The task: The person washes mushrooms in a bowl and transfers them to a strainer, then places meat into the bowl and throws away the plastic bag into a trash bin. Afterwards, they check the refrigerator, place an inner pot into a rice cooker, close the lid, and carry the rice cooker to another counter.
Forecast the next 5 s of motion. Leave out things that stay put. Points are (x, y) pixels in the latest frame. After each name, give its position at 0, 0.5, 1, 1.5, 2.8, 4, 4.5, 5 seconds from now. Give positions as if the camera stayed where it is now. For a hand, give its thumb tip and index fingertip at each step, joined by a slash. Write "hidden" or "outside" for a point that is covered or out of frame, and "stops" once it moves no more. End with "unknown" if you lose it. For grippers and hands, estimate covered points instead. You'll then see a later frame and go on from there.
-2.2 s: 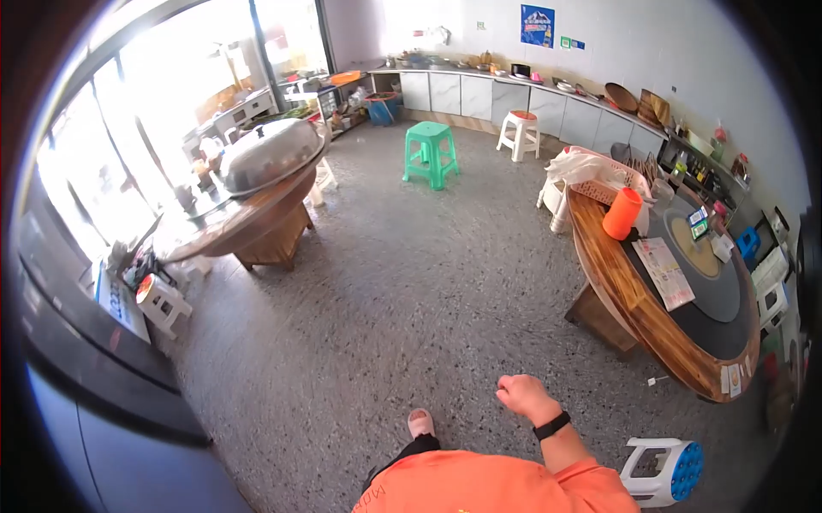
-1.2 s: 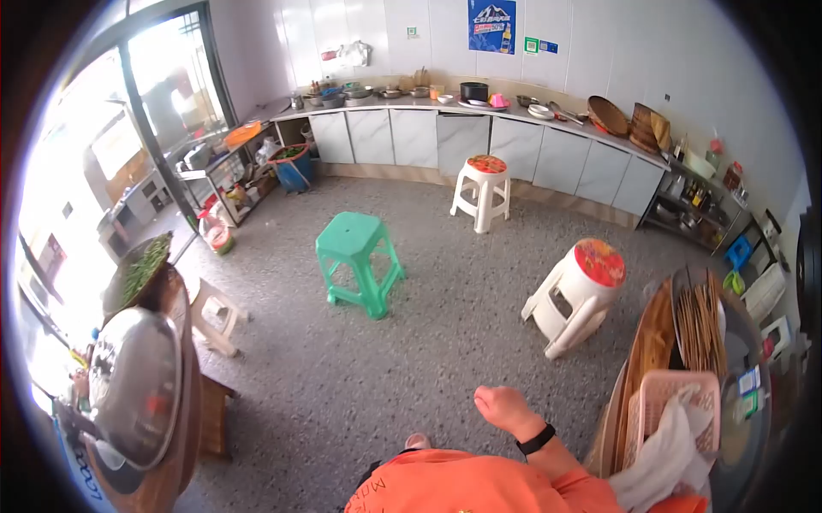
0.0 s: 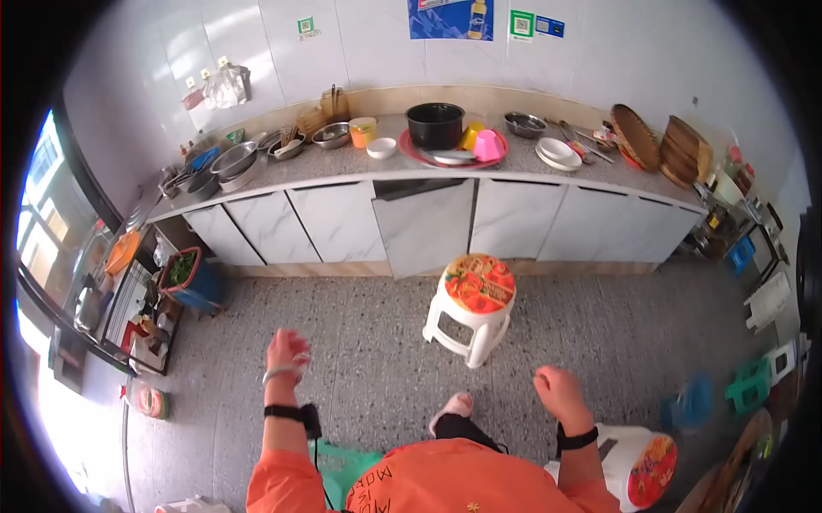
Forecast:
black inner pot: (435, 124) (435, 124) (433, 120) (428, 109) hidden hidden hidden hidden
left hand: (287, 335)/(297, 339) (389, 140)/(392, 163) (420, 132)/(422, 138) (405, 130)/(409, 128) unknown
right hand: (536, 379)/(540, 378) (526, 237)/(528, 238) (503, 232)/(506, 237) (489, 247)/(495, 249) outside unknown

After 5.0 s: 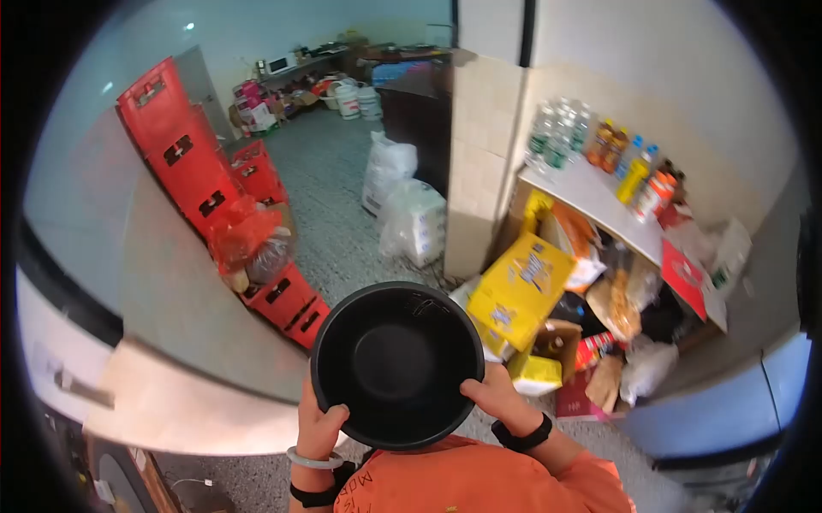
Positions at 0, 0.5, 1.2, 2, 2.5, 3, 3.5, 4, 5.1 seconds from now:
black inner pot: (397, 366) (375, 159) (406, 44) (454, 39) (464, 64) stops
left hand: (343, 411)/(328, 357) (332, 160)/(326, 138) (375, 38)/(377, 26) (440, 32)/(448, 28) (436, 55)/(439, 55) (430, 48)/(429, 50) (433, 52)/(435, 54) (433, 51)/(431, 53) (438, 65)/(442, 57)
right hand: (466, 386)/(462, 381) (414, 159)/(411, 154) (424, 49)/(428, 45) (471, 44)/(470, 44) (476, 62)/(484, 62) (478, 63)/(483, 63) (477, 62)/(482, 62) (479, 63)/(483, 64) (496, 23)/(512, 26)

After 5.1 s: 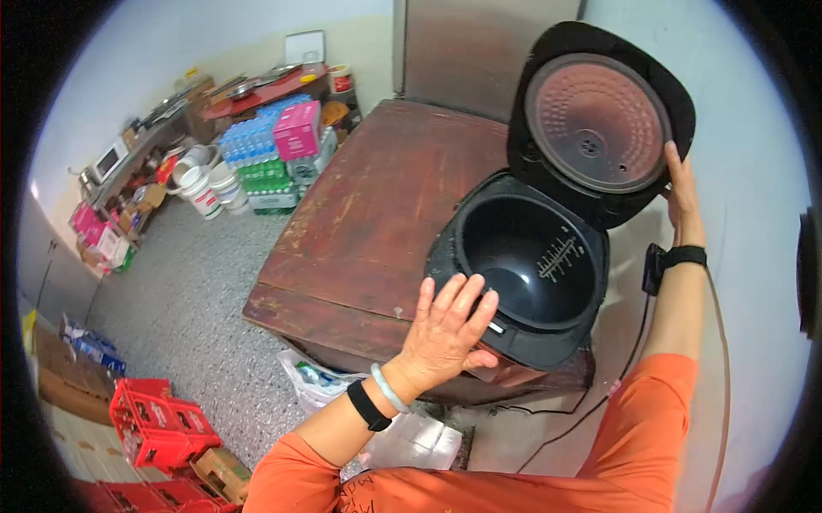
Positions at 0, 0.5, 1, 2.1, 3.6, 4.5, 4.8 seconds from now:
black and copper rice cooker: (518, 272) (531, 271) (528, 274) (487, 377) (107, 402) (97, 226) (106, 192)
black power cord: (546, 410) (546, 410) (546, 410) (513, 445) (217, 419) (145, 241) (147, 200)
left hand: (498, 363)/(493, 297) (536, 369)/(544, 303) (526, 356)/(535, 305) (568, 267)/(550, 286) (83, 396)/(82, 390) (86, 214)/(87, 212) (97, 181)/(98, 180)
right hand: (670, 141)/(671, 139) (631, 291)/(624, 269) (639, 219)/(628, 225) (541, 431)/(568, 414) (200, 417)/(202, 404) (136, 235)/(143, 235) (141, 197)/(145, 198)

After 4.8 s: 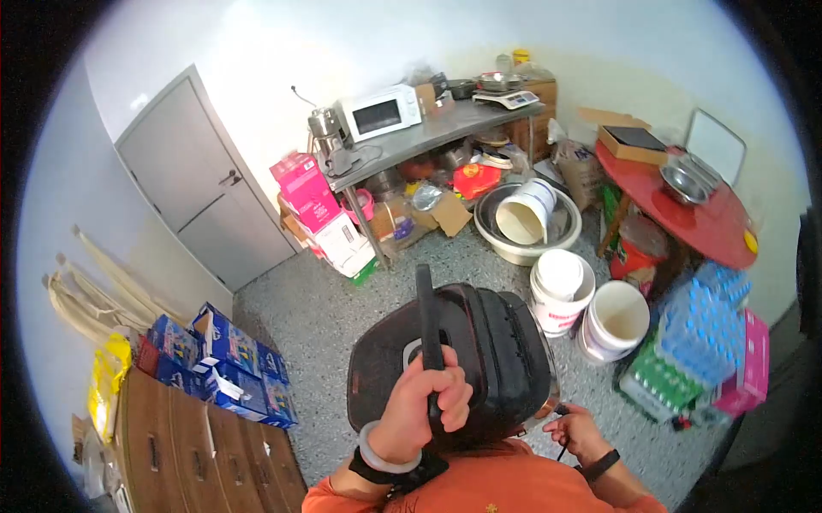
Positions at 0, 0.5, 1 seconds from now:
black and copper rice cooker: (452, 362) (434, 142) (453, 84)
black power cord: (565, 433) (514, 231) (504, 126)
left hand: (452, 375)/(453, 360) (441, 143)/(443, 141) (451, 79)/(451, 78)
right hand: (559, 427)/(553, 409) (514, 236)/(512, 233) (508, 129)/(507, 132)

